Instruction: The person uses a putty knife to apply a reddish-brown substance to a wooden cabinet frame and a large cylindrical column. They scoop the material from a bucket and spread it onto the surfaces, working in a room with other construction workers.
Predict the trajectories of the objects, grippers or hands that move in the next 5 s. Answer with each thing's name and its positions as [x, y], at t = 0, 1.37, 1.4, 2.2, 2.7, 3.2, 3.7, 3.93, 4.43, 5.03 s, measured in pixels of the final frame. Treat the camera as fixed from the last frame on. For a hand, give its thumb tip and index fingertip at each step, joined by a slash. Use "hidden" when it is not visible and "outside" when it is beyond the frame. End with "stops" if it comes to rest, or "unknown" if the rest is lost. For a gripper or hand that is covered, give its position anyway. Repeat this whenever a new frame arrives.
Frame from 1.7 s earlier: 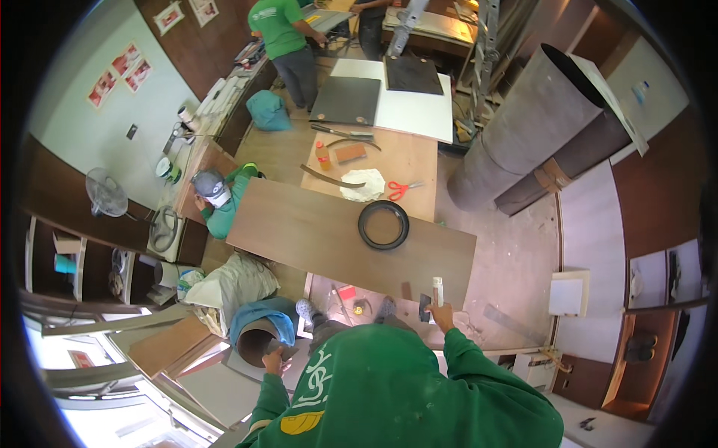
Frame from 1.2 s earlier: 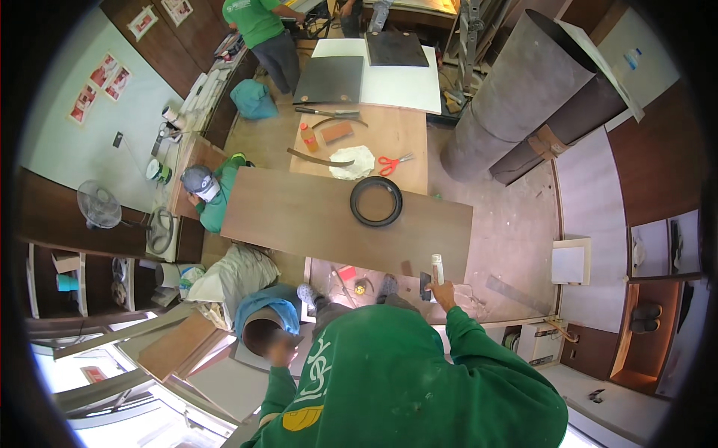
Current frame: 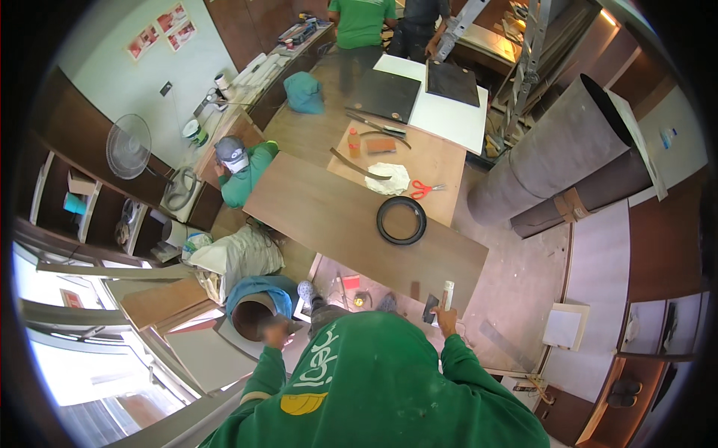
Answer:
wide gray metal scraper blade: [283, 325] [288, 332] [287, 331] [286, 334] [285, 336] [281, 337] [285, 337] [288, 337] [288, 334] [295, 336]
gray metal scraper blade: [431, 308] [420, 289] [418, 286] [415, 287] [414, 287] [416, 297] [420, 299] [421, 295] stops
white hardener tube: [448, 296] [432, 271] [430, 267] [424, 268] [426, 269] [429, 281] [435, 280] [435, 276] stops
left hand: [285, 321]/[286, 325] [285, 327]/[283, 331] [285, 327]/[283, 331] [283, 330]/[285, 333] [282, 330]/[284, 333] [281, 332]/[283, 336] [286, 333]/[288, 335] [285, 334]/[289, 336] [286, 330]/[290, 336] [293, 334]/[297, 337]
right hand: [433, 309]/[439, 312] [422, 288]/[428, 290] [420, 284]/[426, 286] [415, 286]/[424, 289] [416, 286]/[423, 289] [418, 297]/[425, 299] [423, 296]/[429, 300] [423, 292]/[428, 294] stops

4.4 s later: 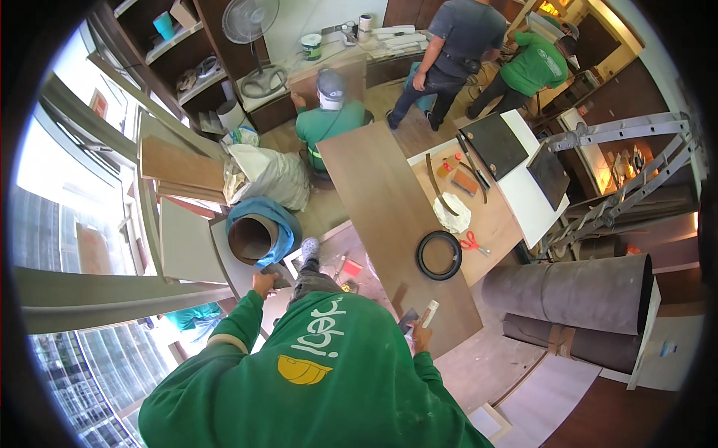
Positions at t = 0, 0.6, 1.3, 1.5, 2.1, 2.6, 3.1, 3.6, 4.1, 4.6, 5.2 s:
wide gray metal scraper blade: [276, 278] [279, 282] [278, 269] [273, 282] [273, 318] [272, 321] [313, 383] [304, 365] [316, 378] [324, 389] [308, 397]
gray metal scraper blade: [408, 320] [410, 320] [413, 314] [421, 301] [393, 231] [383, 242] [416, 283] [415, 276] [402, 278] [380, 269] [380, 277]
white hardener tube: [429, 314] [430, 314] [430, 308] [437, 293] [401, 206] [388, 222] [427, 262] [427, 256] [412, 260] [379, 248] [379, 263]
left hand: [277, 273]/[276, 280] [279, 279]/[280, 284] [277, 268]/[279, 271] [277, 280]/[275, 287] [275, 315]/[276, 322] [271, 318]/[276, 324] [310, 379]/[314, 382] [308, 364]/[304, 360] [312, 375]/[315, 377] [320, 387]/[325, 388] [305, 396]/[312, 397]
right hand: [410, 322]/[412, 327] [415, 320]/[414, 326] [412, 318]/[414, 320] [420, 313]/[423, 311] [395, 229]/[402, 229] [384, 242]/[395, 238] [420, 286]/[426, 268] [417, 277]/[422, 270] [405, 282]/[407, 276] [382, 269]/[389, 262] [386, 281]/[392, 273]

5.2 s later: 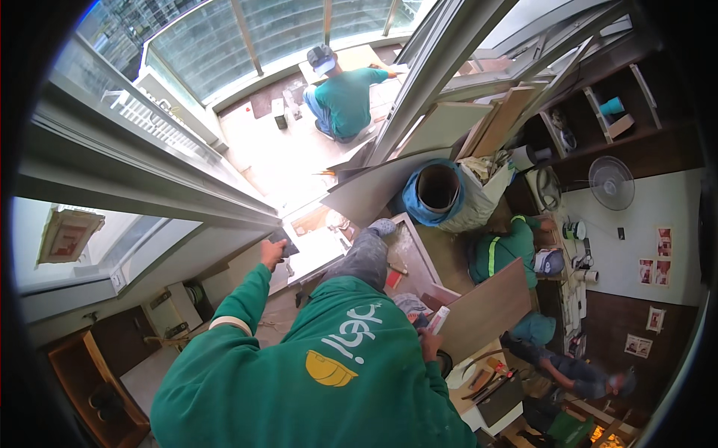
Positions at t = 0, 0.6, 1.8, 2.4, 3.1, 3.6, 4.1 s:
wide gray metal scraper blade: [284, 243] [293, 262] [296, 245] stops
left hand: [286, 241]/[283, 247] [298, 259]/[293, 263] [300, 243]/[293, 244] [302, 250]/[296, 254] stops

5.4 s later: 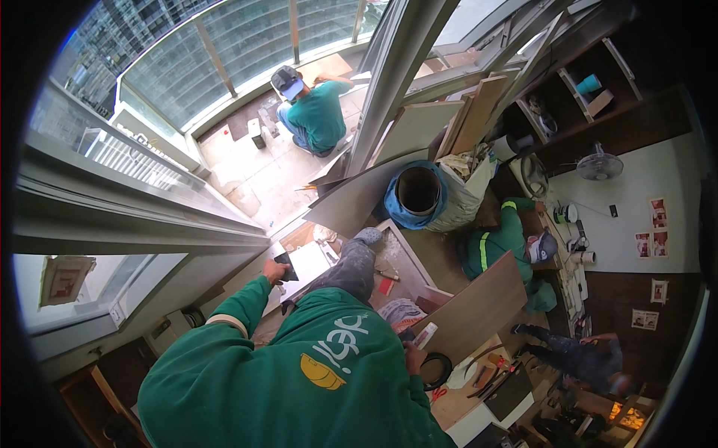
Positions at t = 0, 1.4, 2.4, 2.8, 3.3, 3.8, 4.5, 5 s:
wide gray metal scraper blade: [286, 267] [287, 267] [288, 268] [289, 266] [287, 254] [365, 200] [464, 210] [406, 375]
white hardener tube: [424, 336] [422, 337] [422, 336] [423, 334] [416, 331] [350, 378] [288, 334] [250, 355]
left hand: [288, 265]/[283, 269] [291, 266]/[285, 270] [292, 265]/[286, 270] [294, 263]/[288, 268] [295, 253]/[297, 252] [371, 202]/[370, 199] [467, 218]/[465, 210] [414, 383]/[408, 377]
right hand: [406, 342]/[407, 347] [404, 344]/[406, 349] [404, 341]/[407, 347] [405, 340]/[407, 345] [393, 337]/[399, 340] [344, 368]/[334, 367] [296, 322]/[285, 317] [261, 349]/[254, 341]

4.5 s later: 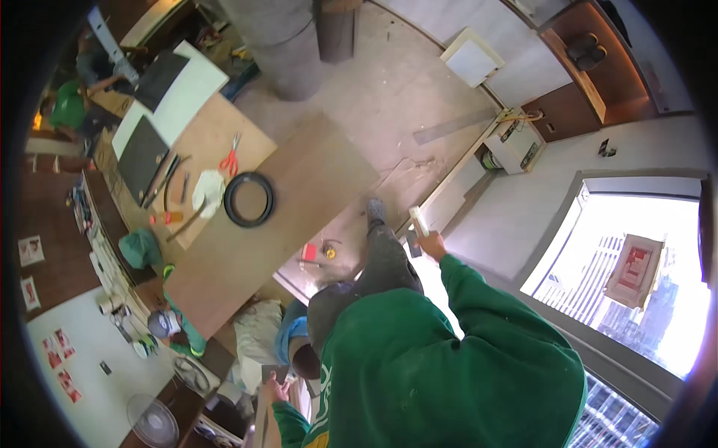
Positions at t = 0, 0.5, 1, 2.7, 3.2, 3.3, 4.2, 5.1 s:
wide gray metal scraper blade: [275, 375] [291, 225] [352, 114] outside outside [436, 14] [419, 19] [430, 30]
gray metal scraper blade: hidden hidden hidden outside [444, 3] [442, 12] [426, 19] [436, 30]
white hardener tube: [420, 223] [458, 191] [477, 245] outside [454, 3] [454, 13] [435, 16] [446, 27]
putty can with red-stained lid: hidden hidden hidden outside outside outside outside [368, 12]
left hand: [271, 372]/[272, 372] [279, 217]/[286, 219] [353, 109]/[351, 115] outside outside/[434, 0] outside/[428, 7] [343, 12]/[342, 14] [370, 28]/[370, 30]
right hand: [414, 241]/[423, 240] [450, 205]/[454, 209] [466, 251]/[462, 253] outside [449, 5]/[451, 6] [448, 15]/[449, 15] [429, 15]/[429, 19] [441, 27]/[441, 30]

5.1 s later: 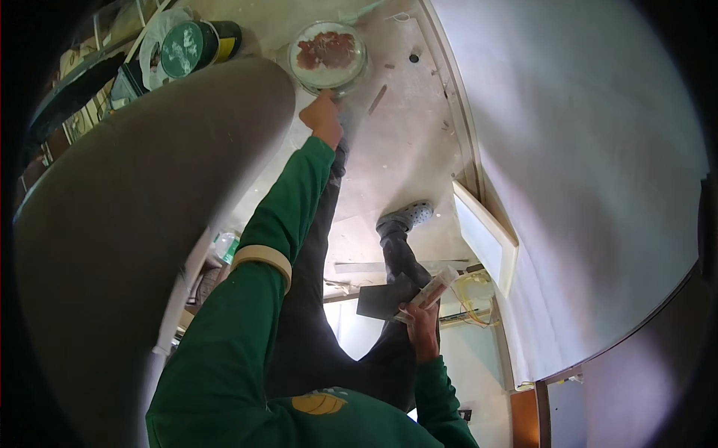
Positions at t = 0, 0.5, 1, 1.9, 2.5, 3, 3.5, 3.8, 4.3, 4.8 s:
wide gray metal scraper blade: [377, 301] [404, 304] [409, 337] outside outside outside outside outside [441, 438] [440, 433]
gray metal scraper blade: [402, 288] [429, 291] [436, 326] outside outside outside outside outside [444, 439] [439, 436]
white hardener tube: [427, 295] [449, 301] [457, 329] [453, 435] [444, 446] outside outside outside hidden hidden
putty can with red-stained lid: [328, 57] [378, 127] [384, 145] stops
crumpled white rag: [589, 377] [589, 377] [589, 377] [589, 377] [589, 377] [589, 377] [589, 377] [589, 377] [596, 349] [588, 384]
left hand: [327, 92]/[329, 94] [372, 149]/[374, 150] [383, 310]/[397, 294] outside outside outside outside outside/[483, 443] [598, 352]/[615, 344] [574, 389]/[589, 379]
right hand: [406, 304]/[409, 299] [430, 310]/[434, 305] [434, 341]/[436, 336] [439, 441]/[438, 433] outside/[444, 442] outside outside/[478, 446] outside/[482, 447] [437, 443]/[440, 436] [431, 439]/[433, 434]

